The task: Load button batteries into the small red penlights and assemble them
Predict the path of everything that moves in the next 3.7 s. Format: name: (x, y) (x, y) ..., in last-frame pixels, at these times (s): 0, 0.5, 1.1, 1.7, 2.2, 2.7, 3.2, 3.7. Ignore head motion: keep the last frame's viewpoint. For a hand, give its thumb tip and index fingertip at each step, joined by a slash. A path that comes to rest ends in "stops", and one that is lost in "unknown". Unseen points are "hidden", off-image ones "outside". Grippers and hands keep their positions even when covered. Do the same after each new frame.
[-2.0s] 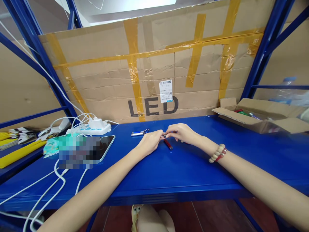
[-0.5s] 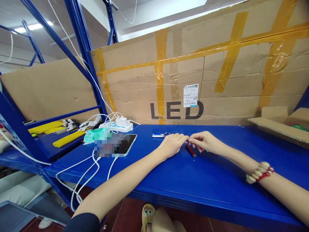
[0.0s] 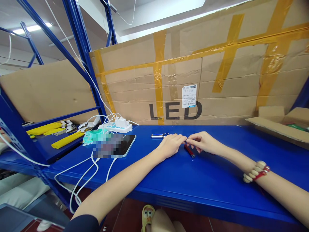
right hand: (185, 143)/(190, 148) (187, 139)/(188, 134) (188, 138)/(187, 136) (189, 137)/(188, 137) (188, 139)/(189, 138) (186, 139)/(186, 139) (187, 138)/(186, 139) (186, 136)/(186, 137)

